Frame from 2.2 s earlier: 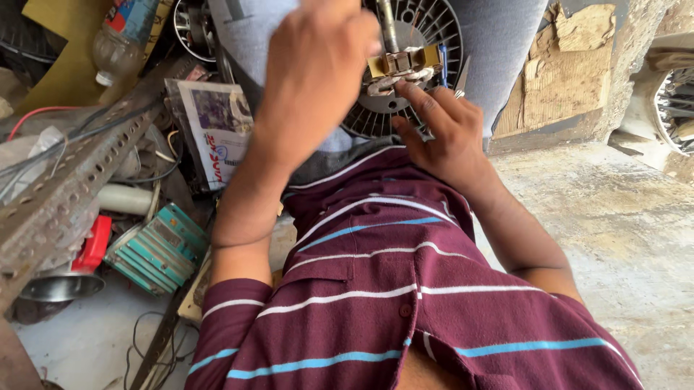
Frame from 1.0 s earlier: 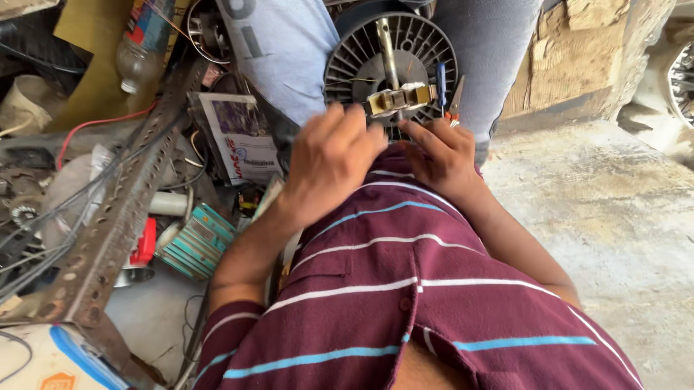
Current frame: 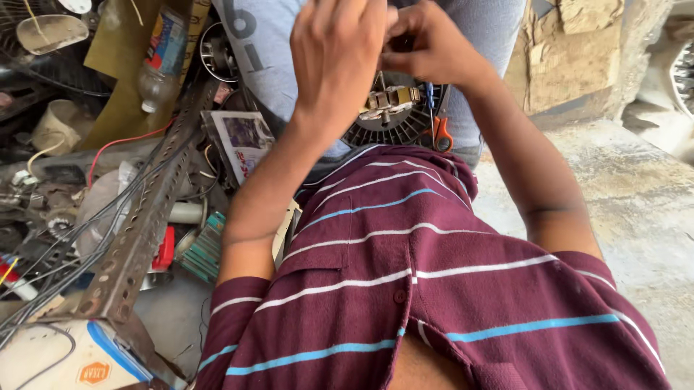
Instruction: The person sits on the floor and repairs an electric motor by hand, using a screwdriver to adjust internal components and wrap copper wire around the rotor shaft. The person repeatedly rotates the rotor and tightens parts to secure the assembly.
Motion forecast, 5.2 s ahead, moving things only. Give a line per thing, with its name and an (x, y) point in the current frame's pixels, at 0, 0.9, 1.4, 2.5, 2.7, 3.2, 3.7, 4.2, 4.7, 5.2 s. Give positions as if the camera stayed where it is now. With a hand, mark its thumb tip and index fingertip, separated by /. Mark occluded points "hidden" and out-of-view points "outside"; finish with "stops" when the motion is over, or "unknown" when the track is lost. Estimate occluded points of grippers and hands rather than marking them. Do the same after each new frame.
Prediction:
metal motor rotor with shaft: (390, 101) (380, 103) (384, 115) (410, 92) (416, 94) (411, 102) (394, 95) (390, 88) (397, 98) (389, 98)
left hand: (388, 30)/(368, 38) (350, 106)/(338, 115) unknown
right hand: (377, 64)/(373, 54) (387, 143)/(380, 115) (381, 58)/(383, 46) (420, 132)/(417, 109) (422, 138)/(415, 109) (420, 133)/(425, 98) (398, 113)/(393, 90) (406, 107)/(421, 39) (413, 102)/(415, 75) (400, 107)/(402, 84)

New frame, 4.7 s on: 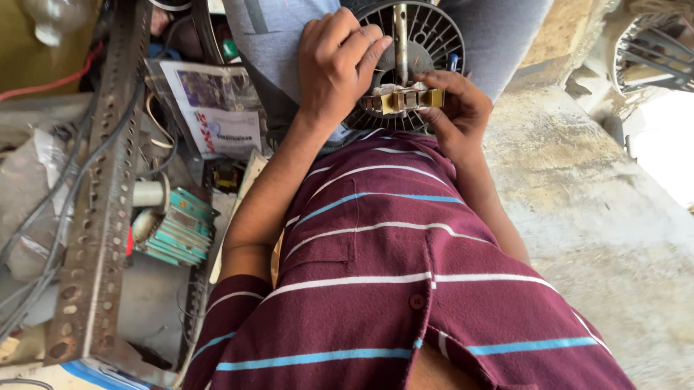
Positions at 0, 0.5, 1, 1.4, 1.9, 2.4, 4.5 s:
metal motor rotor with shaft: (403, 100) (401, 106) (403, 105) (403, 102) (401, 98) (403, 91) (417, 94)
right hand: (420, 107)/(429, 80) (414, 121)/(419, 94) (408, 118)/(412, 93) (408, 117)/(413, 93) (439, 109)/(439, 68) (442, 82)/(435, 74) (425, 40)/(411, 36)

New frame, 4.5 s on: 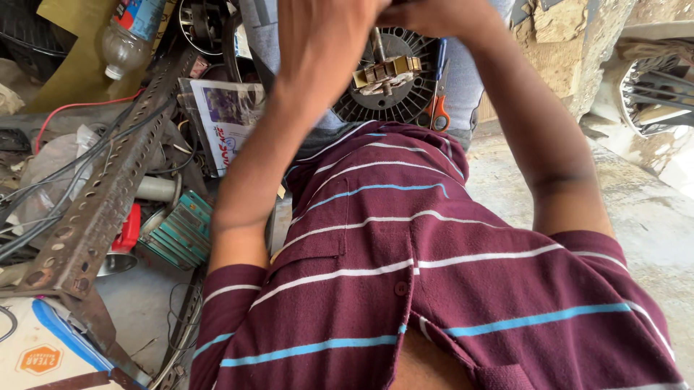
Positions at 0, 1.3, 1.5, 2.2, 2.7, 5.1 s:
right hand: (382, 21)/(370, 20) (384, 28)/(396, 17) (375, 31)/(375, 27) (383, 117)/(380, 89) (376, 9)/outside (386, 17)/(391, 5)

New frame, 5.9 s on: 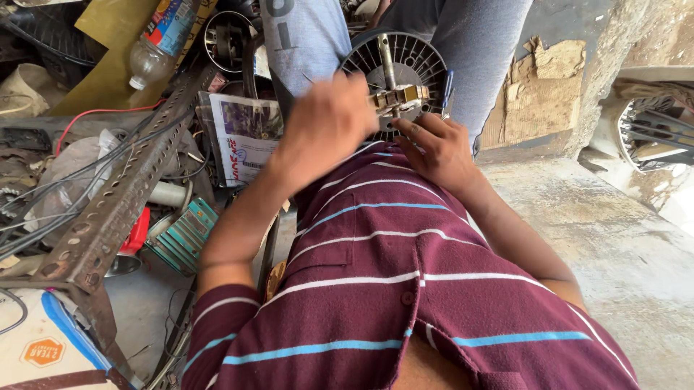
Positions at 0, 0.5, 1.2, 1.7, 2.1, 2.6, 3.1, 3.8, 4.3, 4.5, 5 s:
left hand: (372, 113)/(354, 112) outside/(389, 12) (375, 96)/(353, 100) unknown
right hand: (394, 140)/(393, 121) (391, 50)/(383, 36) (393, 141)/(392, 119) (393, 52)/(389, 37) (411, 81)/(414, 76) (390, 144)/(394, 123) (382, 64)/(381, 53) (395, 128)/(395, 111) (387, 57)/(381, 40) (401, 71)/(395, 66) (394, 134)/(392, 116)

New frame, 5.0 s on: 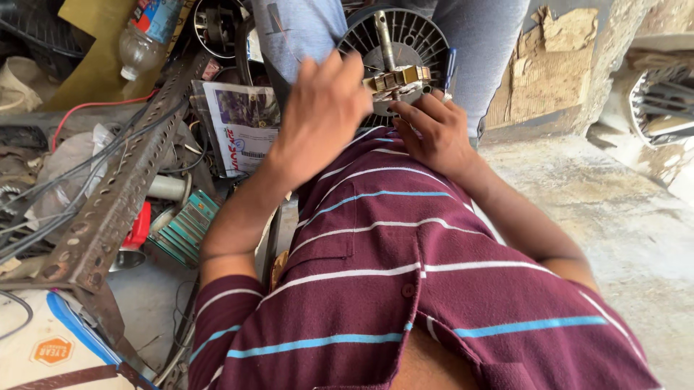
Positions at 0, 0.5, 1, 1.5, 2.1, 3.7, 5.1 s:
metal motor rotor with shaft: (397, 79) (397, 84) (381, 82) (378, 79) (387, 84) (394, 78) (398, 76)
left hand: (365, 104)/(354, 108) (373, 46)/(361, 45) (373, 22)/(362, 24) (369, 21)/(361, 24) (367, 28)/(360, 29) (375, 24)/(363, 29) (395, 7)/(384, 17)
right hand: (395, 122)/(393, 102) (389, 127)/(389, 107) (377, 96)/(371, 72) (379, 96)/(374, 73) (395, 95)/(399, 70) (387, 38)/(386, 32) (395, 23)/(387, 19)

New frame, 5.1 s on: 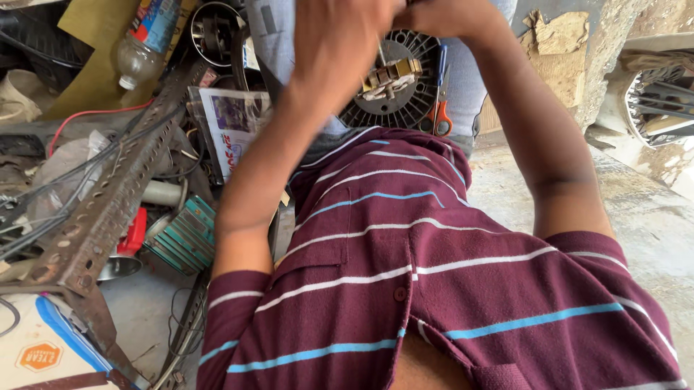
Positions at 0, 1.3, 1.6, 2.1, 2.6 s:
metal motor rotor with shaft: (390, 77) (402, 72) (388, 69) (388, 70) (411, 72)
left hand: (384, 6)/(374, 17) (393, 38)/(387, 52) (383, 132)/(377, 140) (360, 29)/(348, 34) (392, 69)/(383, 75)
right hand: (386, 24)/(378, 20) (389, 21)/(388, 14) (404, 37)/(400, 40) (383, 119)/(386, 95) (392, 36)/(390, 30)

